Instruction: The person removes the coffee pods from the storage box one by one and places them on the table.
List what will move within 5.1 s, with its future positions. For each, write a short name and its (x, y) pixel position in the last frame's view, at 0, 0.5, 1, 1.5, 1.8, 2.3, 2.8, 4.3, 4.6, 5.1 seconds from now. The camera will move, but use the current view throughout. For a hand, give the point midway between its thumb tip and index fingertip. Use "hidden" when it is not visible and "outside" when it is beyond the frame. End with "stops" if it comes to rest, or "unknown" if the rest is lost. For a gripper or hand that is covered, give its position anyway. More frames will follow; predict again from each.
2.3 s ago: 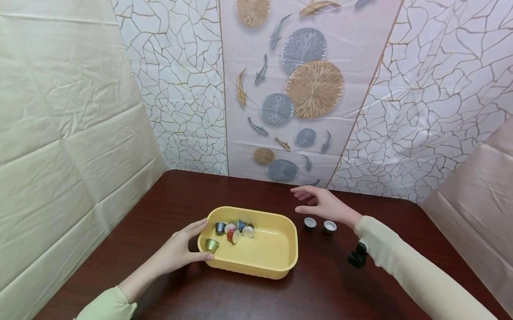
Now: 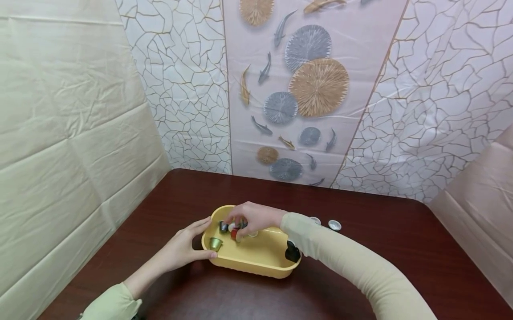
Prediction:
red coffee pod: (236, 235) (236, 236) (237, 234) (235, 231) (234, 226) (237, 218) (245, 212) (279, 197) (286, 198) (292, 202)
right hand: (236, 231) (238, 236) (239, 238) (236, 234) (236, 230) (239, 221) (247, 213) (280, 199) (286, 198) (294, 201)

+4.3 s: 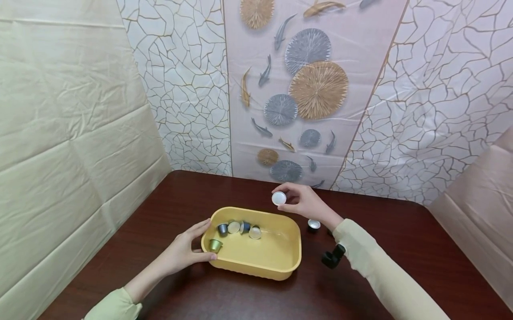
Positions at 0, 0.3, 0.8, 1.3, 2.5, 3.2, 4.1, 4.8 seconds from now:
red coffee pod: (279, 198) (285, 199) (292, 204) (305, 207) (315, 230) (315, 237) stops
right hand: (280, 200) (286, 200) (293, 203) (306, 207) (318, 230) (318, 237) stops

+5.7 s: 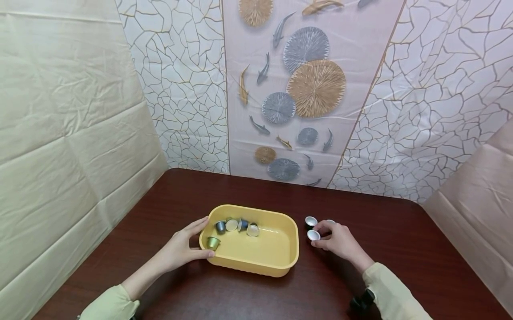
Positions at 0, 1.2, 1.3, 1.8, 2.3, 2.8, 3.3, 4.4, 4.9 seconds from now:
right hand: (317, 237) (317, 235) (318, 234) (323, 223) (317, 202) (299, 194) (282, 192) (256, 222) (253, 227)

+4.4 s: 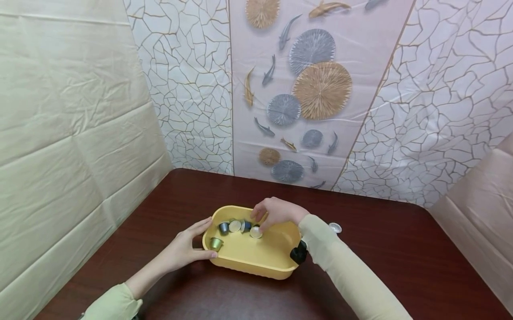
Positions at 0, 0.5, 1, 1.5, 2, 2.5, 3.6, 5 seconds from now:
dark coffee pod with silver interior: (256, 231) (255, 232) (252, 233) (252, 235) (252, 236) (252, 229) (255, 215) (269, 207)
right hand: (259, 223) (257, 229) (255, 234) (255, 235) (255, 235) (254, 228) (258, 216) (271, 208)

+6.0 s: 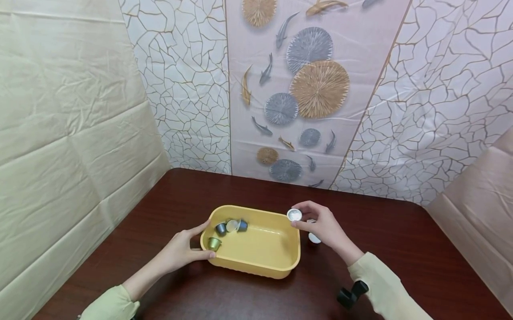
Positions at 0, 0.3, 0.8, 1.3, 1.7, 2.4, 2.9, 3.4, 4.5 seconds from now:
dark coffee pod with silver interior: (295, 215) (301, 218) (323, 222) (334, 229) (335, 237) (336, 241) stops
right hand: (296, 216) (303, 218) (324, 222) (335, 228) (337, 236) (338, 241) (338, 241) (339, 240) (339, 212)

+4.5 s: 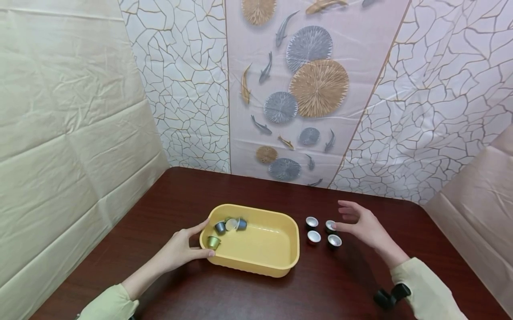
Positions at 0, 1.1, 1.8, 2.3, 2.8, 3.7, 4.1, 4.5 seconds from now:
right hand: (338, 211) (283, 212) (254, 215) (248, 225) (245, 228) stops

